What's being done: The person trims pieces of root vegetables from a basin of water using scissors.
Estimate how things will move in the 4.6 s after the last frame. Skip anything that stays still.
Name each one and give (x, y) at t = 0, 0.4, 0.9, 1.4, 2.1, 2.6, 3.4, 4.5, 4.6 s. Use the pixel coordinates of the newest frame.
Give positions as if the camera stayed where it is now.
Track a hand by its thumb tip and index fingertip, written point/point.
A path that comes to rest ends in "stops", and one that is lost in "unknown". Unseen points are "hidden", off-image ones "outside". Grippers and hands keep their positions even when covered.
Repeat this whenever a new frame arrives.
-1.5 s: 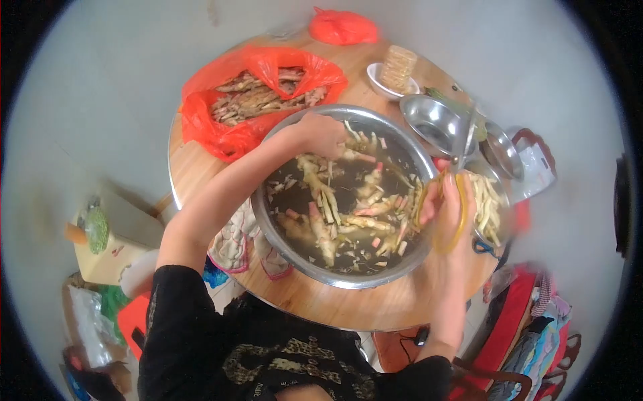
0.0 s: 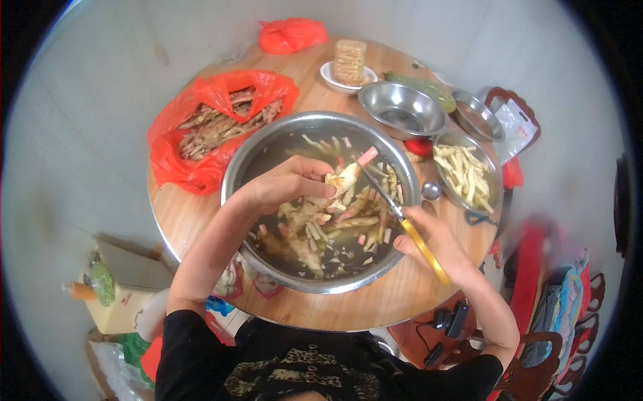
yellow-handled scissors: (402, 218) (401, 226) (419, 207) (349, 151) (355, 153) (349, 183) (338, 192) (328, 189) (329, 189)
knobbly ginger root: (342, 183) (338, 190) (320, 167) (283, 140) (274, 144) (278, 140) (270, 136) (256, 116) (256, 116)
left hand: (333, 192)/(340, 193) (328, 199)/(334, 199) (323, 182)/(332, 173) (296, 139)/(292, 125) (276, 124)/(293, 128) (276, 118)/(294, 129) (272, 115)/(291, 122) (250, 103)/(268, 100) (248, 104)/(267, 102)
right hand: (392, 243)/(398, 217) (393, 252)/(395, 218) (402, 230)/(414, 194) (330, 171)/(345, 141) (354, 170)/(348, 129) (352, 200)/(338, 163) (338, 209)/(326, 173) (325, 207)/(325, 174) (322, 212)/(320, 178)

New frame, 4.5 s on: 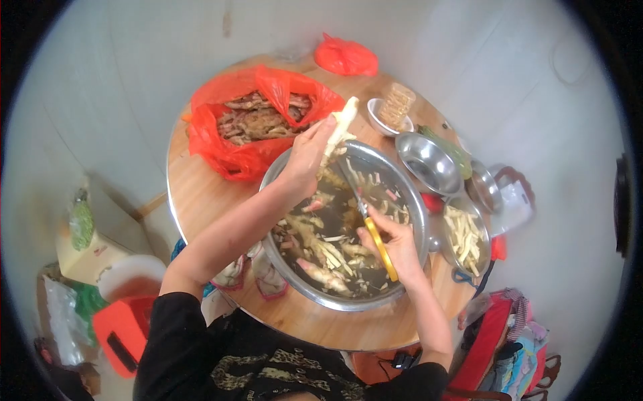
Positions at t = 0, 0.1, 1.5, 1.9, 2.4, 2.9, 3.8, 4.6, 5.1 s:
yellow-handled scissors: (368, 219) (371, 219) (373, 231) (391, 206) (393, 218) (387, 215) (373, 221) (394, 224) (414, 198)
knobbly ginger root: (338, 133) (338, 133) (373, 148) (368, 147) (366, 143) (363, 139) (361, 133) (373, 148) (370, 145)
left hand: (332, 118)/(345, 121) (330, 118)/(343, 122) (376, 126)/(383, 142) (369, 124)/(385, 133) (367, 121)/(383, 133) (357, 118)/(373, 130) (354, 109)/(370, 123) (376, 122)/(383, 145) (364, 119)/(376, 139)
right hand: (362, 233)/(368, 205) (360, 237)/(365, 207) (374, 246)/(374, 211) (397, 222)/(392, 185) (397, 232)/(389, 197) (387, 232)/(385, 195) (379, 230)/(379, 198) (403, 231)/(400, 197) (412, 217)/(413, 180)

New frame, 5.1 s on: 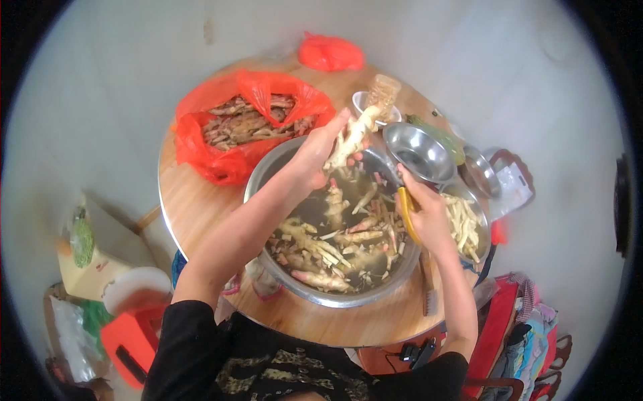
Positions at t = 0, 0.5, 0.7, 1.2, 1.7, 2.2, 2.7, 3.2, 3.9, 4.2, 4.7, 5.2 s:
yellow-handled scissors: (402, 188) (372, 209) (388, 195) (413, 176) (385, 207) (402, 201) (400, 206) (412, 229) (426, 157) (416, 131) (413, 141) (419, 143)
knobbly ginger root: (353, 138) (344, 131) (347, 133) (357, 142) (358, 141) (359, 138) (361, 144) (356, 172) (379, 172) (372, 156) (373, 164) (371, 175)
left hand: (344, 114)/(358, 132) (329, 108)/(348, 121) (334, 110)/(352, 124) (354, 121)/(368, 127) (354, 120)/(370, 123) (359, 119)/(373, 120) (369, 138)/(366, 138) (352, 187)/(353, 163) (378, 190)/(372, 161) (374, 179)/(371, 154) (365, 183)/(365, 159) (373, 192)/(389, 172)
right hand: (402, 209)/(398, 171) (377, 220)/(372, 188) (389, 215)/(389, 176) (407, 191)/(414, 157) (389, 222)/(385, 187) (393, 222)/(393, 185) (406, 217)/(406, 183) (421, 247)/(418, 217) (409, 169)/(420, 150) (395, 144)/(409, 125) (394, 155)/(409, 133) (398, 157)/(412, 135)

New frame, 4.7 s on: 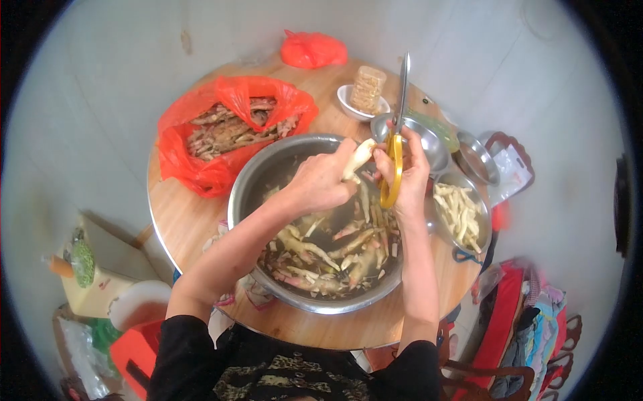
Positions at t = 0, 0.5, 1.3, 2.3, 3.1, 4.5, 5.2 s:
yellow-handled scissors: (396, 133) (403, 135) (400, 146) (415, 147) (408, 151) (392, 178) (389, 187)
knobbly ginger root: (355, 162) (352, 174) (350, 162) (350, 160) (362, 172) (331, 165) (328, 164)
left hand: (348, 182)/(347, 157) (354, 193)/(373, 170) (356, 176)/(352, 160) (355, 176)/(347, 163) (361, 179)/(368, 163) (340, 145)/(351, 154) (333, 155)/(354, 151)
right hand: (376, 151)/(391, 125) (381, 152)/(395, 127) (381, 165)/(398, 141) (390, 158)/(411, 139) (387, 163)/(407, 147) (387, 192)/(398, 163) (387, 204)/(391, 174)

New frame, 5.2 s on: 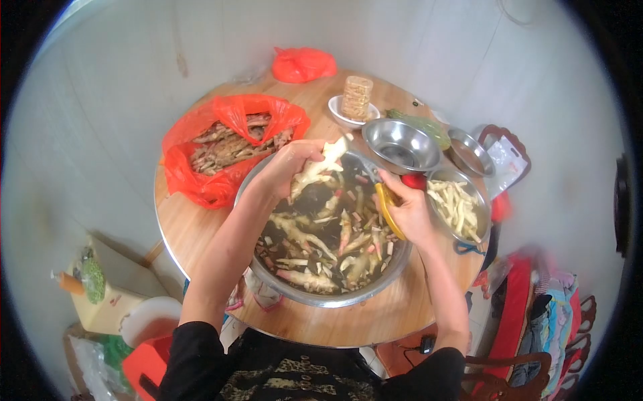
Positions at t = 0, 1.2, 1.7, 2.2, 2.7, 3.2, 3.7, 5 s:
yellow-handled scissors: (379, 184) (358, 209) (366, 211) (381, 209) (392, 226) (365, 197) (361, 197) (371, 202)
knobbly ginger root: (320, 167) (314, 159) (321, 172) (307, 152) (300, 140) (305, 145) (308, 150) (313, 146)
left hand: (323, 158)/(342, 154) (297, 116)/(332, 143) (325, 165)/(319, 172) (308, 128)/(322, 133) (296, 125)/(308, 125) (298, 127)/(317, 128) (307, 135)/(319, 138) (310, 130)/(319, 122)
right hand: (379, 200)/(380, 172) (371, 225)/(356, 197) (377, 223)/(369, 202) (378, 234)/(380, 189) (411, 241)/(400, 210) (376, 218)/(367, 180) (377, 215)/(365, 180) (375, 222)/(375, 189)

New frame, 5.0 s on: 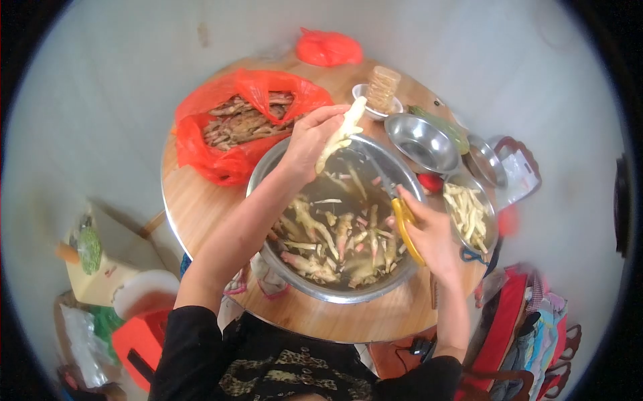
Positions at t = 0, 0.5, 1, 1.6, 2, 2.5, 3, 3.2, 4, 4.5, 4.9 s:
yellow-handled scissors: (396, 199) (391, 201) (404, 194) (398, 204) (395, 188) (388, 185) (381, 182) (377, 185) (370, 193) (375, 179) (385, 184)
left hand: (342, 116)/(351, 109) (350, 120)/(361, 114) (346, 123)/(358, 130) (331, 111)/(351, 119) (336, 121)/(354, 126) (315, 98)/(353, 113) (328, 103)/(354, 115) (326, 104)/(349, 113) (328, 108)/(348, 118) (335, 113)/(356, 120) (334, 119)/(355, 125)
right hand: (397, 221)/(401, 187) (396, 223)/(398, 188) (399, 215)/(403, 185) (390, 227)/(398, 194) (396, 210)/(396, 175) (389, 204)/(394, 172) (375, 202)/(384, 169) (374, 205)/(382, 170) (375, 212)/(375, 176) (378, 201)/(379, 167) (389, 205)/(388, 169)

